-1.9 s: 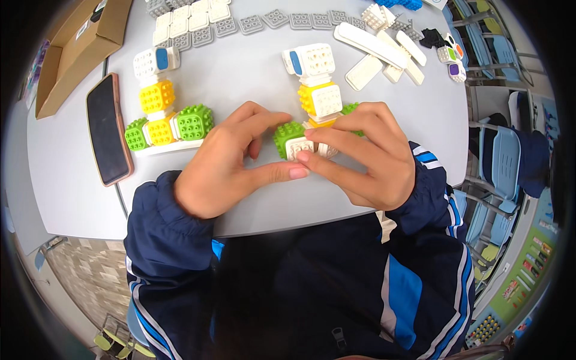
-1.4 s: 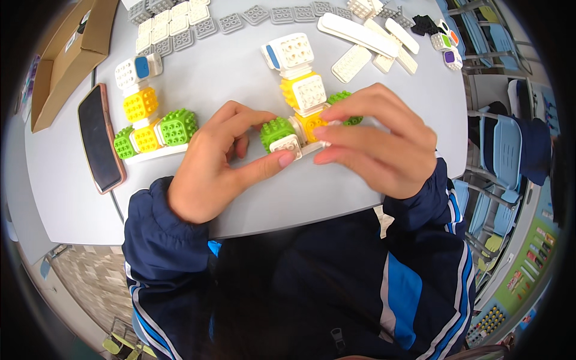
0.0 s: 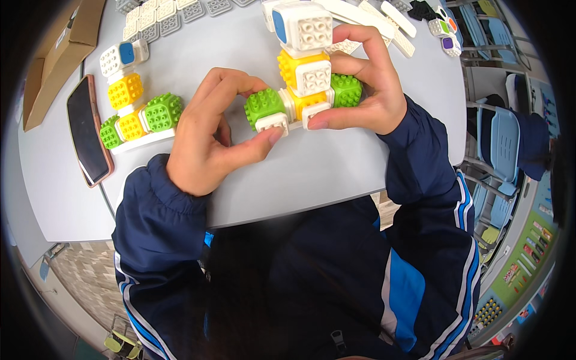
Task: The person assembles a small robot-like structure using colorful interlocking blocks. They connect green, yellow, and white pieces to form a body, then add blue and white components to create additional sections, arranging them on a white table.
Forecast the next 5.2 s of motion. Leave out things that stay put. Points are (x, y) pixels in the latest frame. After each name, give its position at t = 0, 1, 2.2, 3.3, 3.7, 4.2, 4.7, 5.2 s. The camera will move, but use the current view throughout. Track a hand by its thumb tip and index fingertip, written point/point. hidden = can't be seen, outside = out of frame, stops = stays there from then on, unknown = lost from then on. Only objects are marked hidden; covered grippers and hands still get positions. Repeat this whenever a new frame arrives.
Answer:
green, yellow and white block assembly with connectors: (304, 79) (307, 89) (313, 121) (302, 95) (280, 85) (256, 78) (256, 73) (263, 77)
white square connector tile: (316, 114) (306, 125) hidden (312, 150) (303, 137) (287, 117) (285, 106) (289, 110)
white square connector tile: outside outside outside outside outside (407, 70) (332, 83) (331, 81)
left hand: (265, 139)/(262, 90) (266, 152)/(256, 101) (278, 150)/(270, 101) (288, 169)/(277, 108) (279, 160)/(266, 104) (272, 145)/(249, 96) (275, 137)/(239, 94) (276, 142)/(244, 97)
right hand: (309, 128)/(316, 46) (305, 137)/(345, 73) (306, 139)/(294, 99) outside outside (405, 80)/(395, 35) (335, 94)/(332, 69) (335, 88)/(325, 57)

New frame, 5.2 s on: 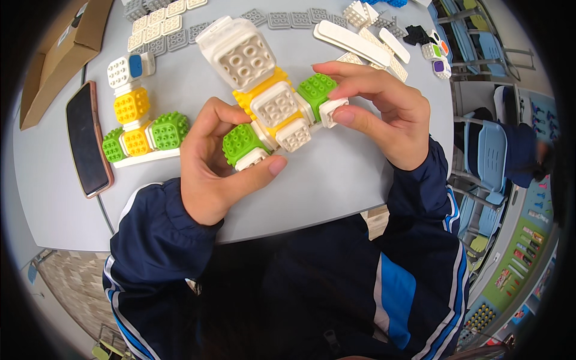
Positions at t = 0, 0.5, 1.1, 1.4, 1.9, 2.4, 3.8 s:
green, yellow and white block assembly with connectors: (270, 103) (280, 110) (301, 133) (293, 127) (293, 135) (296, 149) (283, 107)
green, yellow and white block assembly: (133, 110) (133, 110) (133, 110) (133, 110) (133, 110) (133, 110) (186, 151)
white square connector tile: (293, 136) (297, 147) hidden hidden hidden hidden hidden
white square connector tile: (334, 112) (331, 124) hidden hidden hidden hidden hidden
left hand: (279, 165)/(251, 122) (283, 175)/(256, 131) (277, 166)/(271, 128) (276, 163)/(269, 122) (279, 169)/(276, 122) (281, 181)/(284, 125) (218, 170)/(194, 175)
right hand: (336, 117)/(328, 88) (340, 131)/(304, 97) (338, 132)/(313, 101) (333, 133)/(312, 104) (313, 151)/(300, 109) (309, 157)/(298, 120) (270, 132)/(286, 84)

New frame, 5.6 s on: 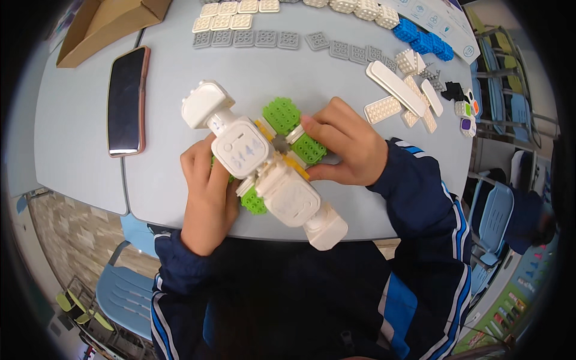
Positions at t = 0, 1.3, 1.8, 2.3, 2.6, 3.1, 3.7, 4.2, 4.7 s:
green, yellow and white block assembly with connectors: (292, 187) (301, 187) (291, 217) (257, 217) (263, 202) (285, 212) (286, 220) (285, 209) (285, 213)
green, yellow and white block assembly: (248, 144) (281, 133) (272, 167) (232, 168) (245, 155) (270, 160) (273, 173) (272, 164) (272, 162)
white square connector tile: (296, 134) hidden (312, 162) (291, 169) (300, 162) (316, 176) (315, 175) (314, 174) (313, 165)
left hand: (231, 178)/(235, 141) (268, 197)/(255, 132) (269, 198)/(261, 147) (246, 199)/(240, 151) (257, 211)/(236, 140) (285, 239)/(237, 135) (271, 225)/(231, 144) (268, 252)/(220, 143) (247, 206)/(232, 146)
right hand: (307, 182)/(300, 124) (308, 179)/(290, 119) (297, 186)/(276, 140) (289, 195)/(270, 145) (298, 199)/(278, 119) (309, 261)/(279, 130) (271, 222)/(274, 151) (320, 233)/(314, 114) (317, 187)/(299, 129)

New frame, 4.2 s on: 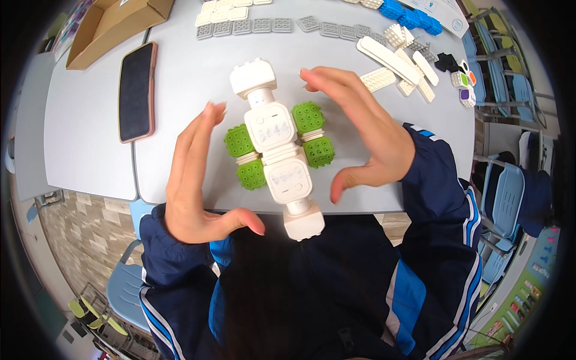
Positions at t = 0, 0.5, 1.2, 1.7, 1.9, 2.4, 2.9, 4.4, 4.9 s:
green, yellow and white block assembly with connectors: (287, 174) (291, 188) (308, 221) (287, 116) (289, 107) (291, 111) (300, 158) (296, 71) (294, 82)
green, yellow and white block assembly: (271, 128) (274, 137) (294, 168) (241, 101) (243, 111) (246, 116) (245, 163) (253, 73) (255, 85)
white square connector tile: (312, 135) (314, 137) (327, 146) hidden hidden hidden hidden hidden hidden
left hand: (273, 225)/(221, 112) (253, 186)/(235, 124) (255, 200)/(242, 129) (268, 188)/(227, 134) (225, 164)/(221, 143) (257, 147)/(241, 52) (296, 165)/(276, 108) (218, 60)/(256, 17) (274, 145)/(250, 41)
right hand: (326, 201)/(305, 77) (321, 162)/(297, 102) (329, 163)/(305, 109) (324, 121)/(311, 62) (342, 103)/(318, 62) (290, 155)/(270, 62) (267, 186)/(267, 134) (303, 50)/(268, 34) (297, 146)/(290, 44)

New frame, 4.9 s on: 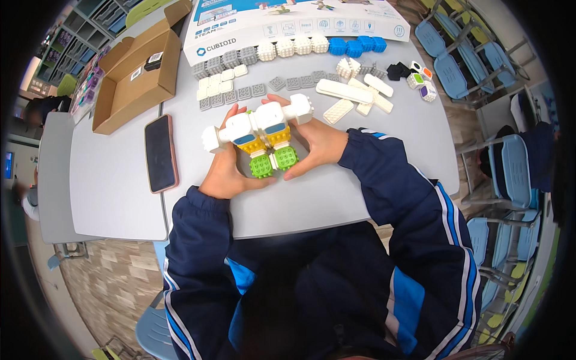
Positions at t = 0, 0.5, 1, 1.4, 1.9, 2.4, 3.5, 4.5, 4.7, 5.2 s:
green, yellow and white block assembly with connectors: (276, 131) (278, 130) (273, 124) (270, 121) (268, 114) stops
green, yellow and white block assembly: (248, 139) (250, 138) (245, 133) (244, 130) (239, 121) stops
white oblong plate: (378, 85) (378, 85) (378, 85) (378, 85) (378, 85) (378, 85) (378, 85) (268, 156) stops
left hand: (272, 183)/(239, 107) (269, 176)/(246, 116) (266, 173)/(242, 122) (260, 170)/(235, 114) (262, 163)/(232, 109) (261, 161)/(230, 111) (263, 168)/(231, 121) (265, 167)/(233, 136) (262, 164)/(239, 141) (257, 166)/(241, 140)
right hand: (288, 180)/(267, 103) (288, 174)/(266, 108) (285, 170)/(270, 97) (289, 161)/(269, 102) (282, 155)/(268, 95) (280, 153)/(269, 93) (389, 87)/(392, 79) (284, 156)/(284, 147) (287, 154)/(287, 145) (284, 155)/(281, 138)

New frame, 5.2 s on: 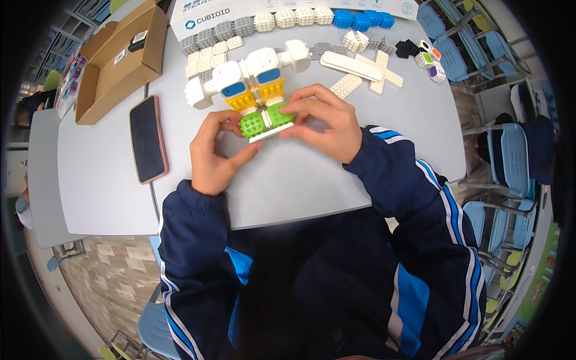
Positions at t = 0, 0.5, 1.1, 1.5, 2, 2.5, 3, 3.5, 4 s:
green, yellow and white block assembly with connectors: (270, 87) (270, 87) (269, 87) (271, 86) (273, 86) (274, 88) (272, 127) (283, 160) (276, 147)
green, yellow and white block assembly: (239, 98) (239, 96) (238, 97) (239, 95) (240, 97) (239, 97) (236, 145) (245, 178) (238, 162)
white oblong plate: (271, 132) (268, 136) (270, 132) (271, 132) (272, 132) (270, 134) (281, 176) (286, 207) (282, 195)
left hand: (256, 146)/(238, 118) (257, 146)/(241, 117) (256, 144)/(242, 117) (257, 144)/(242, 117) (256, 144)/(241, 123) (251, 146)/(236, 130) (271, 192)/(260, 156) (267, 218)/(268, 190) (268, 202)/(264, 172)
right hand: (287, 134)/(285, 114) (288, 137)/(287, 128) (289, 133)/(286, 100) (289, 134)/(285, 102) (290, 135)/(288, 106) (287, 135)/(286, 110) (294, 182)/(277, 150) (303, 203)/(292, 180) (292, 197)/(281, 172)

